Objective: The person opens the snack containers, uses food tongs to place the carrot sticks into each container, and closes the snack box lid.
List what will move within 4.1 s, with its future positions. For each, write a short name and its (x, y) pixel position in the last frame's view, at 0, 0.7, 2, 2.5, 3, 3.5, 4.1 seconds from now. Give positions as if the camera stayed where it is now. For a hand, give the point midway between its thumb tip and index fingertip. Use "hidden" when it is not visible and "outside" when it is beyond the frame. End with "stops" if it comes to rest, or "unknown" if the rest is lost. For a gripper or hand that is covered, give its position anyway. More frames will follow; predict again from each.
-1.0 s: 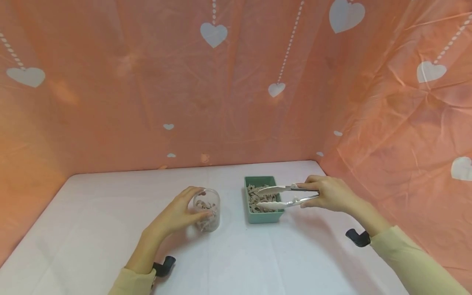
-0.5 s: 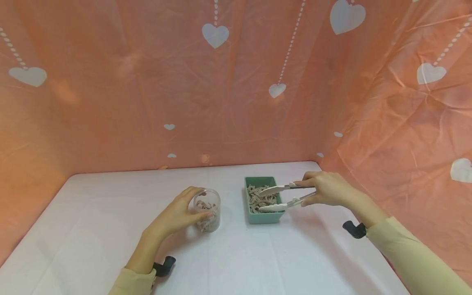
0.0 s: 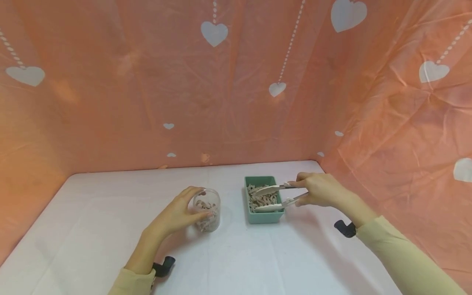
metal food tongs: (283, 196) (282, 194) (286, 191) (280, 185) (256, 185) (240, 194) (238, 195)
small brown snack stick: hidden hidden (253, 187) (244, 179) (215, 182) (200, 194) hidden
right hand: (289, 197) (289, 198) (296, 194) (291, 191) (267, 190) (252, 196) (248, 197)

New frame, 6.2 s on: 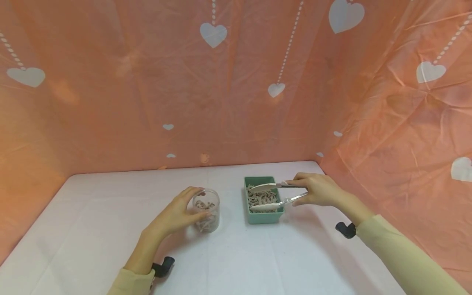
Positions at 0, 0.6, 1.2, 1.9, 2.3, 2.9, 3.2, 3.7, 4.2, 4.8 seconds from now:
metal food tongs: (280, 194) (278, 192) (277, 191) (276, 193) (277, 192) (279, 192) (281, 190) (282, 187) (274, 183) (246, 191)
brown snack stick with a rounded end: hidden hidden hidden hidden hidden hidden hidden (249, 186) (237, 182) (228, 214)
right hand: (287, 195) (283, 192) (282, 193) (283, 195) (283, 195) (287, 195) (290, 193) (291, 190) (283, 186) (259, 194)

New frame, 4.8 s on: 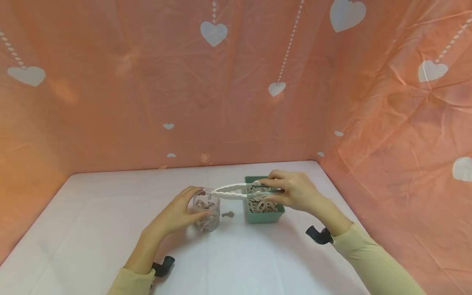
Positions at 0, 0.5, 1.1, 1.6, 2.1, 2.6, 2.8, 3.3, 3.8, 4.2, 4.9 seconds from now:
metal food tongs: (247, 191) (240, 194) (249, 191) (277, 190) (284, 194) (281, 195) (280, 195) (278, 194) (279, 194) (281, 193) (282, 186)
small brown snack stick: hidden hidden hidden hidden hidden hidden hidden hidden hidden (252, 190) (251, 178)
right hand: (260, 194) (252, 196) (262, 194) (285, 194) (293, 196) (289, 199) (287, 198) (286, 197) (288, 198) (289, 197) (292, 190)

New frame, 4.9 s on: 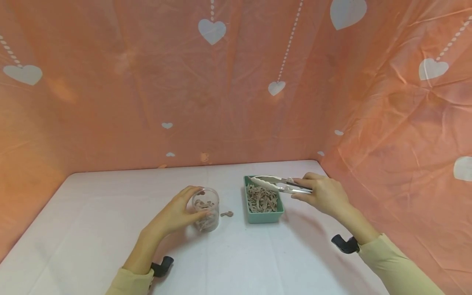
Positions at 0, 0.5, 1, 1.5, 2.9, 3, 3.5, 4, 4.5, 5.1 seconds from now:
metal food tongs: (281, 185) (273, 181) (252, 185) (237, 195) (272, 189) (277, 190) (283, 193) (281, 190) (278, 190) (276, 189)
small brown snack stick: (249, 177) (238, 172) (214, 178) (199, 194) hidden hidden hidden hidden hidden hidden
right hand: (291, 190) (281, 186) (261, 190) (248, 200) (278, 195) (283, 195) (291, 196) (287, 191) (283, 189) (281, 187)

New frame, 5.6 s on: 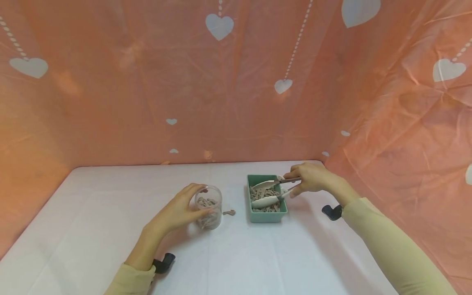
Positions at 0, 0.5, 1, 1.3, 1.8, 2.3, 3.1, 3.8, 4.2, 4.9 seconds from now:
metal food tongs: (278, 189) (278, 188) (278, 187) (277, 187) (278, 188) (279, 187) (284, 182) (287, 183) (288, 182) (280, 176)
bunch of brown snack sticks: hidden hidden hidden hidden (260, 191) (260, 190) (262, 184) (264, 184) (265, 181) (255, 177)
right hand: (284, 188) (284, 188) (286, 187) (284, 187) (284, 186) (286, 187) (294, 185) (296, 186) (297, 184) (289, 179)

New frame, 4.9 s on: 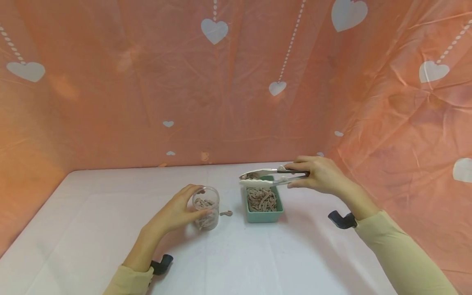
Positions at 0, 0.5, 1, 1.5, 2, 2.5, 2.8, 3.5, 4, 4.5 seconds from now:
metal food tongs: (275, 176) (254, 176) (235, 180) (228, 187) (228, 187) (230, 186) (245, 181) (282, 184) (280, 192) (276, 193)
bunch of brown snack sticks: (251, 177) (230, 176) (210, 182) (205, 189) (205, 196) (205, 201) stops
right hand: (285, 178) (265, 177) (246, 181) (238, 188) (238, 188) (243, 187) (257, 184) (293, 186) (287, 193) (281, 191)

